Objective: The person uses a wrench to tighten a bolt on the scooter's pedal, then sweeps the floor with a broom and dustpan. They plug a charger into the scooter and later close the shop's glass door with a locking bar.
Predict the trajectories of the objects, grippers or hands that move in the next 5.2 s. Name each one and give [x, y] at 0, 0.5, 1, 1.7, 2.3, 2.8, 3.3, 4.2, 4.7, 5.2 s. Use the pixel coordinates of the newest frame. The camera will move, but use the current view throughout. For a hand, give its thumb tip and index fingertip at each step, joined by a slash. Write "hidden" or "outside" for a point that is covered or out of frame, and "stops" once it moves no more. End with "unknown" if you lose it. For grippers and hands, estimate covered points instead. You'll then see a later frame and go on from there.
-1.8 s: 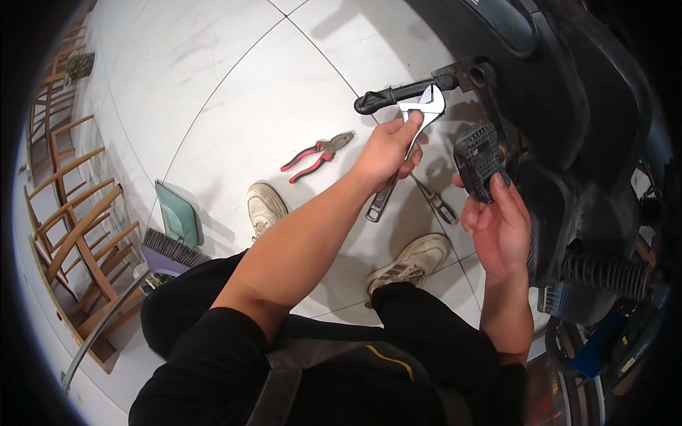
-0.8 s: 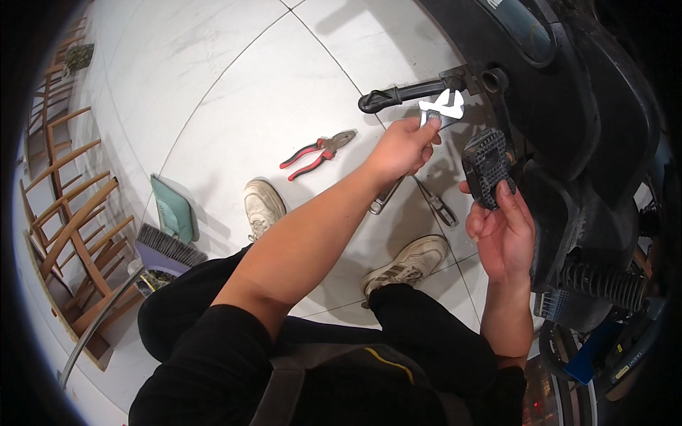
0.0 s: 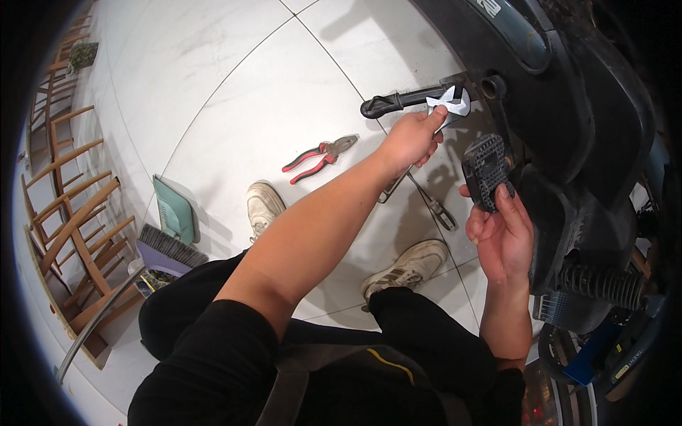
silver adjustable wrench: [438, 125] [439, 125] [438, 127] [438, 138] [433, 131] [435, 130] [434, 121] [431, 105] [421, 105] [422, 96]
left hand: [444, 107]/[439, 139] [443, 110]/[440, 139] [443, 113]/[441, 142] [445, 113]/[445, 142] [442, 106]/[441, 134] [442, 107]/[442, 137] [448, 104]/[439, 132] [438, 100]/[420, 125] [417, 123]/[406, 107] [393, 109]/[399, 98]

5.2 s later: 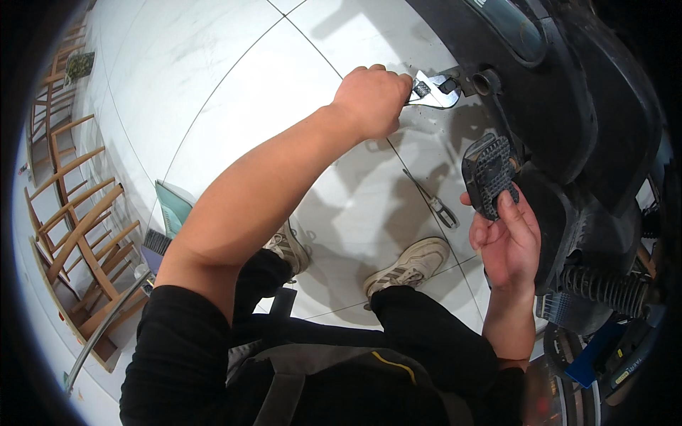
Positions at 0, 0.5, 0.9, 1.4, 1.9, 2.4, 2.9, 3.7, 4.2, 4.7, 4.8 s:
silver adjustable wrench: [416, 93] [407, 79] [411, 67] [377, 64] [419, 136] [442, 136] [449, 143] [446, 140] [446, 132] stops
left hand: [387, 107]/[393, 95] [380, 85]/[394, 78] [382, 56]/[406, 57] [370, 64]/[382, 59] [422, 130]/[421, 151] [442, 130]/[449, 151] [446, 131]/[455, 149] [445, 120]/[453, 145] [446, 117]/[454, 146] [445, 112]/[457, 141] [447, 111]/[457, 141]

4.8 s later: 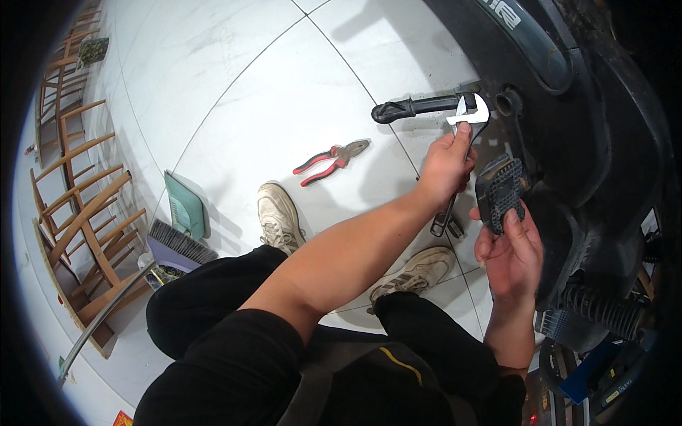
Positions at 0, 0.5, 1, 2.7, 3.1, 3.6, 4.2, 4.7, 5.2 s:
silver adjustable wrench: [464, 143] [461, 140] [456, 150] [421, 122] [415, 116] [414, 116] [416, 87] [429, 63] [408, 53]
black scooter pedal: [500, 192] [500, 192] [503, 192] [510, 191] [510, 194] [506, 193] [507, 201] [507, 204] [505, 193]
left hand: [465, 125]/[473, 155] [458, 119]/[465, 156] [469, 139]/[468, 157] [389, 147]/[384, 133] [378, 137]/[376, 124] [369, 127]/[387, 99] [358, 76]/[367, 79] [392, 34]/[396, 32] [383, 43]/[385, 39]
right hand: [515, 208]/[497, 192] [516, 208]/[497, 193] [519, 210]/[500, 192] [528, 213]/[509, 197] [526, 215]/[507, 196] [524, 215]/[505, 197] [522, 220]/[505, 197] [524, 222]/[505, 199] [518, 217]/[502, 195]

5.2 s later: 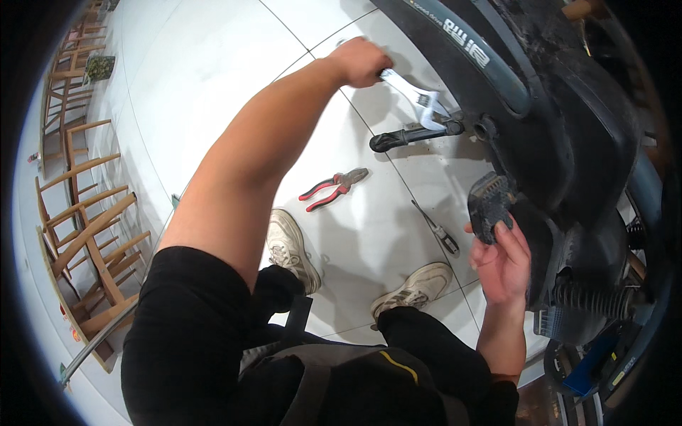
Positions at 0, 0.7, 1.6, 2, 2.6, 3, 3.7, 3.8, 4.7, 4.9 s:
silver adjustable wrench: [401, 85] [386, 110] [349, 156] [393, 213] [447, 177] [449, 172] [450, 172] [447, 170] [443, 178] [443, 179]
black scooter pedal: [490, 206] [425, 131] [425, 141] [425, 141] [421, 134] [419, 128] [425, 135] [427, 136] [438, 152] [438, 152]
left hand: [378, 77]/[379, 74] [417, 136]/[404, 143] [342, 158]/[357, 183] [392, 237]/[394, 234] [428, 149]/[426, 152] [423, 142]/[419, 144] [425, 147]/[424, 148] [426, 147]/[424, 148] [425, 183]/[429, 199] [432, 201]/[439, 213]
right hand: [502, 225]/[487, 207] [452, 150]/[453, 145] [439, 148]/[433, 149] [393, 217]/[387, 221] [447, 185]/[443, 188] [449, 178]/[447, 182] [449, 179]/[448, 182] [446, 177]/[443, 179] [445, 167]/[439, 172] [444, 173]/[436, 177]

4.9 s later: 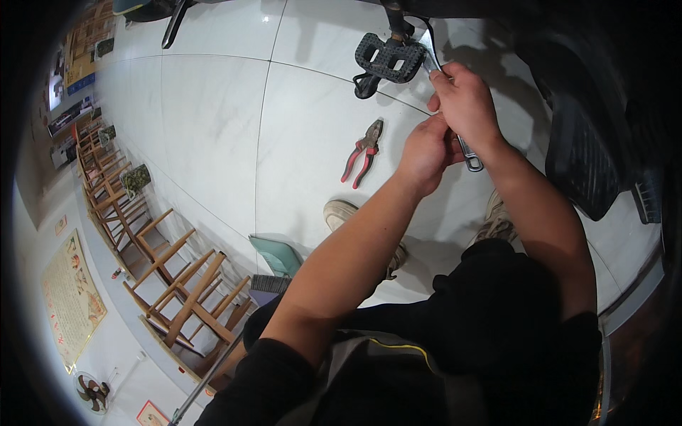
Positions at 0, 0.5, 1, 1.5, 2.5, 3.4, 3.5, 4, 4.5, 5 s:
silver adjustable wrench: [441, 83] [431, 78] [414, 88] [428, 70] [421, 65] [410, 88] [407, 88] [389, 81] [379, 72] [370, 54]
black scooter pedal: [389, 58] [389, 58] [389, 58] [389, 58] [389, 58] [413, 68] [415, 69] [427, 71] stops
left hand: [444, 112]/[463, 121] [440, 108]/[458, 122] [416, 109]/[431, 124] [446, 120]/[458, 128] [434, 114]/[450, 122] [405, 103]/[409, 120] [411, 105]/[404, 118] [377, 113]/[374, 115] [356, 102]/[356, 104] [337, 75]/[338, 76]
right hand: [436, 76]/[436, 87] [416, 52]/[416, 57] [409, 70]/[408, 72] [408, 56]/[416, 69] [405, 56]/[412, 61] [426, 72]/[414, 80] [433, 73]/[421, 81] [446, 78]/[429, 83] [447, 78]/[432, 83] [454, 82]/[436, 85]

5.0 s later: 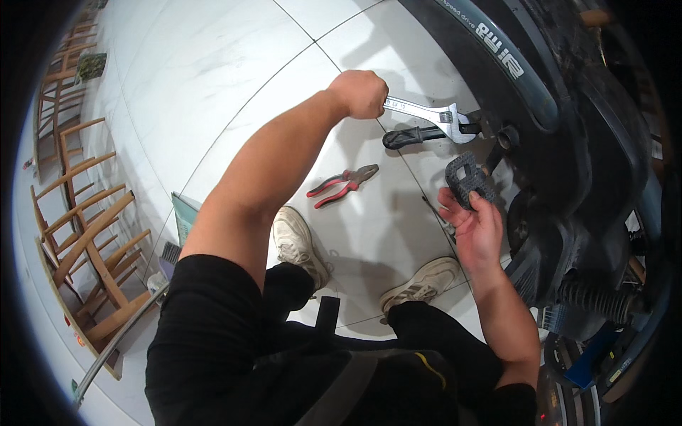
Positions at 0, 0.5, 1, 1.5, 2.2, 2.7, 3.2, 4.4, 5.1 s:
silver adjustable wrench: [413, 110] [430, 83] [385, 70] [432, 189] [459, 184] [457, 176] [434, 157] [415, 112] [423, 83]
black scooter pedal: [469, 181] [471, 184] [466, 179] [481, 192] [485, 193] [487, 195] [490, 198] [490, 201] [487, 202]
left hand: [373, 105]/[371, 105] [396, 54]/[395, 56] [342, 63]/[340, 58] [439, 214]/[418, 221] [460, 209]/[454, 213] [451, 187]/[450, 211] [424, 169]/[406, 184] [373, 110]/[366, 108] [388, 66]/[386, 61]
right hand: [474, 194]/[457, 183] [476, 197]/[460, 185] [474, 194]/[457, 184] [488, 206]/[470, 199] [493, 207]/[471, 200] [495, 209]/[474, 201] [497, 214]/[476, 201] [497, 218]/[478, 204] [494, 220]/[473, 207]

